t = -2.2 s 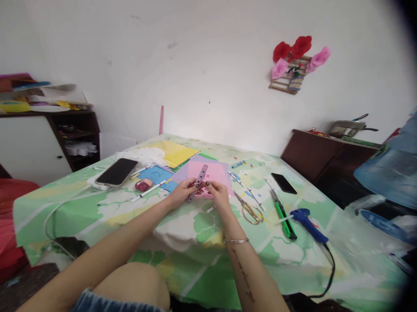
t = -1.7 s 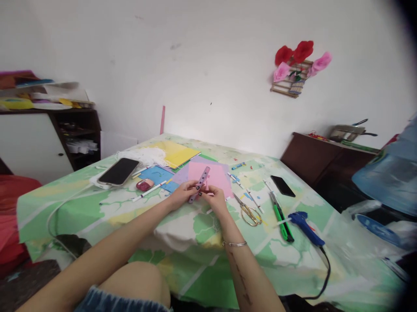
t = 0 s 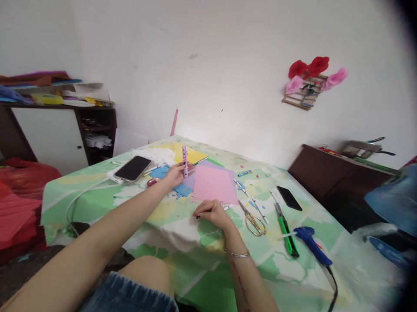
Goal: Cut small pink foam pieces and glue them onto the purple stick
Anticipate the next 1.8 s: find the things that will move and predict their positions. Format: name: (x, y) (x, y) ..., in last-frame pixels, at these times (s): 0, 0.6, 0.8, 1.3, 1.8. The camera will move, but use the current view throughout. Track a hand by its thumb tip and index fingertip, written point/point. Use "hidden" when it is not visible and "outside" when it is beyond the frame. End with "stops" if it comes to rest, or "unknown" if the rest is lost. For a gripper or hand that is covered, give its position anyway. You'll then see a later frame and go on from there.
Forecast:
purple patterned stick: (185, 161) (166, 133) (166, 137) (170, 139) (195, 151)
left hand: (187, 166)/(187, 162) (169, 138)/(168, 135) (168, 140)/(168, 139) (169, 140)/(172, 141) (197, 159)/(198, 155)
right hand: (195, 216)/(194, 215) (199, 214)/(198, 211) (214, 214)/(214, 212) unknown

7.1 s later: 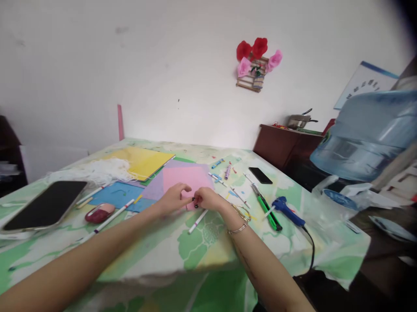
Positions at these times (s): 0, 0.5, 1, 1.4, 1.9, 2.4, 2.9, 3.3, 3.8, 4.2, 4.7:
gold-handled scissors: (242, 212) (242, 212) (242, 212) (242, 212) (242, 212) (242, 212) (233, 207) (235, 207) (199, 179) (192, 190) (200, 186)
small pink foam piece: (191, 205) (195, 202) (194, 199) (189, 195) (189, 196) (190, 193) (188, 195) (189, 196) (187, 194) (184, 194) (181, 189)
left hand: (192, 198)/(191, 193) (197, 204)/(195, 202) (196, 201)/(192, 202) (187, 198)/(184, 199) (185, 200)/(185, 197) (186, 198)/(184, 197) (186, 195)/(183, 196) (187, 195)/(182, 193) (186, 198)/(184, 192) (184, 199)/(184, 194) (178, 190)/(175, 188)
right hand: (200, 205)/(195, 205) (197, 206)/(197, 202) (200, 200)/(196, 195) (206, 186)/(205, 187) unknown

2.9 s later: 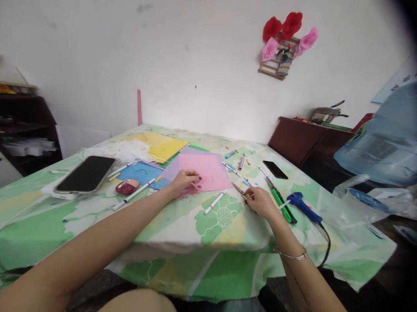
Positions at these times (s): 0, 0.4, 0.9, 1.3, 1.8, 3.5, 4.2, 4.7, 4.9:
gold-handled scissors: (246, 196) (248, 196) (216, 165) (208, 175) (216, 172) (208, 181) stops
small pink foam piece: (205, 179) (206, 180) (204, 178) (201, 178) (199, 173) (200, 164) stops
left hand: (204, 179)/(200, 180) (205, 179)/(199, 176) (203, 181)/(201, 176) (202, 182)/(202, 178) (196, 173)/(193, 171) (199, 169)/(200, 169) stops
right hand: (248, 199)/(246, 196) (247, 199)/(248, 192) (210, 169)/(213, 168) (204, 181)/(206, 176) (211, 174)/(211, 172) (201, 178)/(206, 188) stops

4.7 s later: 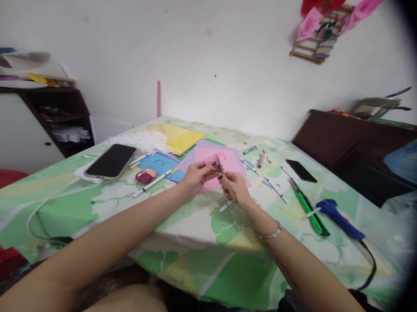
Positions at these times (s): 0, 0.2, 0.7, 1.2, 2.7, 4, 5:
left hand: (217, 163)/(217, 164) (217, 164)/(217, 165) (216, 164)/(216, 164) (216, 164)/(216, 164) (214, 164)/(214, 163) (211, 162)/(209, 163) (209, 161)/(210, 163)
right hand: (218, 173)/(224, 184) (217, 173)/(224, 184) (218, 173)/(224, 185) (218, 174)/(224, 185) (220, 177)/(230, 185) (220, 182)/(230, 187) (222, 184)/(228, 188)

